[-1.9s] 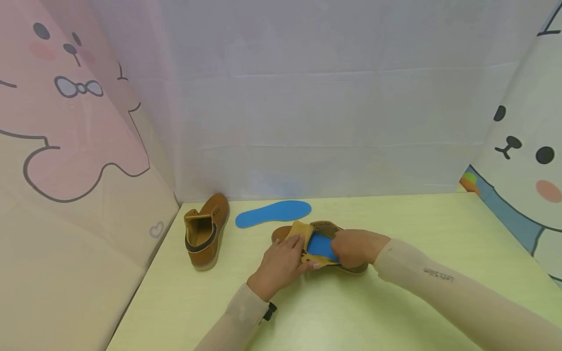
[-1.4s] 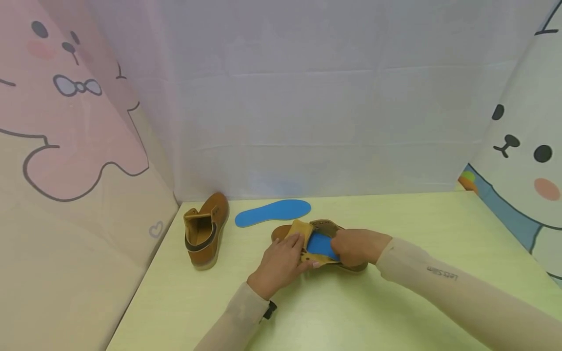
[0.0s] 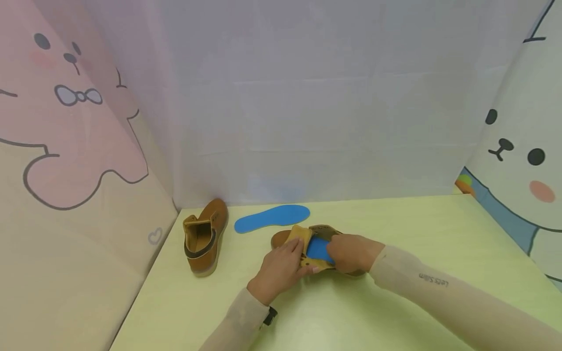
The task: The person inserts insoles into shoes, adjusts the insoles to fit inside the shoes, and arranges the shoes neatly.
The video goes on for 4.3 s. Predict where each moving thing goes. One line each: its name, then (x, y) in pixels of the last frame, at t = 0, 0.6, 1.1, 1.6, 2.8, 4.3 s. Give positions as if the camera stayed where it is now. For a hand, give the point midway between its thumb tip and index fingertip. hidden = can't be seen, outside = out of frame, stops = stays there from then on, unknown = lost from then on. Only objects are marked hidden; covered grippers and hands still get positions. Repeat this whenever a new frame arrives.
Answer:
blue insole: (320, 250) (320, 250) (319, 249) (319, 251) (335, 253) (335, 253)
right hand: (338, 262) (338, 261) (338, 262) (338, 264) (331, 231) (333, 231)

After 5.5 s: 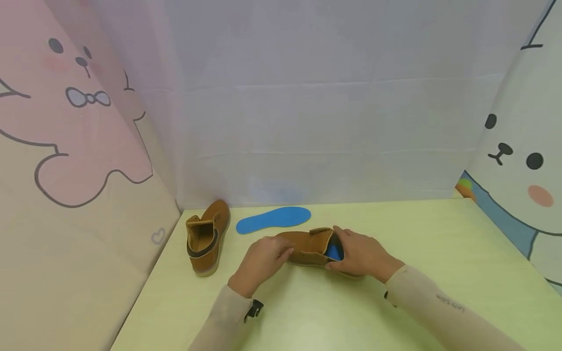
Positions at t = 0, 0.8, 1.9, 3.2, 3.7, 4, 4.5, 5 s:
brown leather shoe: (318, 250) (317, 249) (370, 230) (432, 226) stops
blue insole: (334, 253) (334, 250) (392, 234) (453, 232) (451, 233) (451, 234) (452, 234) (456, 237)
left hand: (293, 251) (289, 250) (285, 250) (283, 250) (285, 250) (286, 251) (284, 251) (281, 251)
right hand: (329, 247) (330, 250) (387, 233) (452, 230) (451, 234) (452, 234) (450, 233) (456, 228)

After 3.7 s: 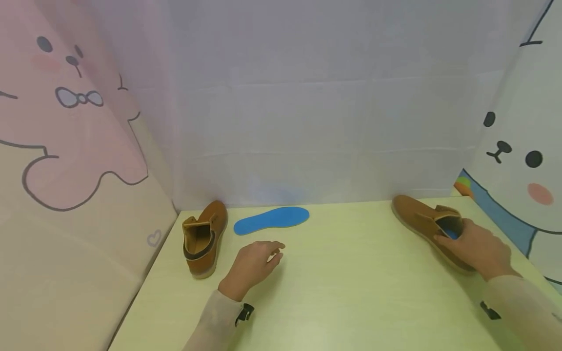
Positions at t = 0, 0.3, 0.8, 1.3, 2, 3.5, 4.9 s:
brown leather shoe: (432, 228) (432, 228) (433, 228) (435, 230) (445, 231) stops
brown leather shoe: (204, 238) (204, 238) (204, 238) (204, 238) (204, 238) (207, 226) (209, 228)
left hand: (283, 251) (284, 253) (283, 252) (279, 252) (274, 250) (214, 239) (207, 243)
right hand: (450, 234) (451, 233) (450, 232) (455, 228) (422, 225) (401, 248) (399, 252)

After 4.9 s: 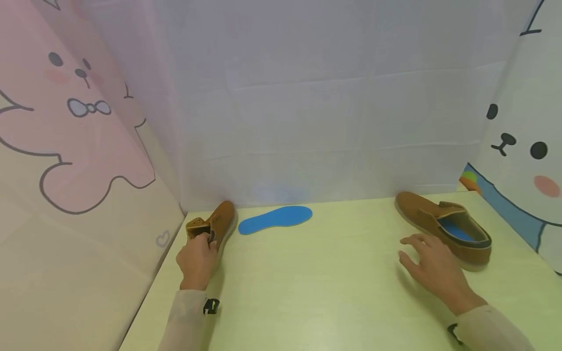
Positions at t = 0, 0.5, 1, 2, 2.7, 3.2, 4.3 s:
brown leather shoe: (213, 228) (219, 222) (260, 224) (300, 244) (303, 247) stops
left hand: (212, 242) (216, 234) (250, 240) (288, 257) (288, 264) (288, 265) (258, 214)

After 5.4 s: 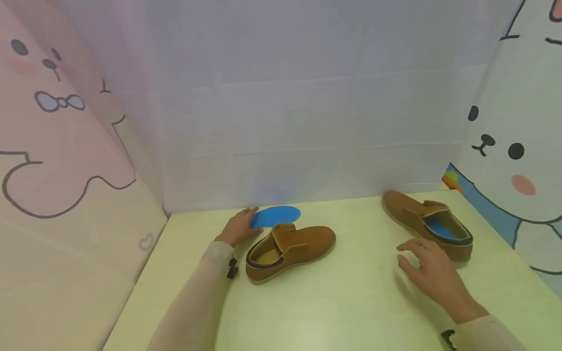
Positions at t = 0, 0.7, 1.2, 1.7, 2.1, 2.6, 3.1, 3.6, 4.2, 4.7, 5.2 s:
blue insole: (268, 217) (267, 222) (265, 225) (262, 220) (264, 209) (274, 202) (291, 202) (317, 217) (341, 230) (347, 246) (348, 257)
left hand: (259, 219) (257, 227) (256, 235) (253, 225) (253, 214) (262, 207) (280, 210) (304, 225) (330, 237) (337, 250) (337, 261)

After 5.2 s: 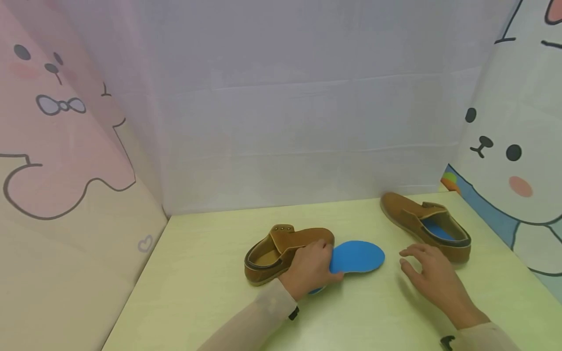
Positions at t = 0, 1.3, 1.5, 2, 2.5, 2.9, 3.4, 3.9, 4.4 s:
blue insole: (346, 258) (351, 269) (350, 269) (347, 273) stops
left hand: (336, 262) (336, 280) (337, 277) (340, 266) (287, 227) (274, 225) (277, 233) (271, 232) (262, 232)

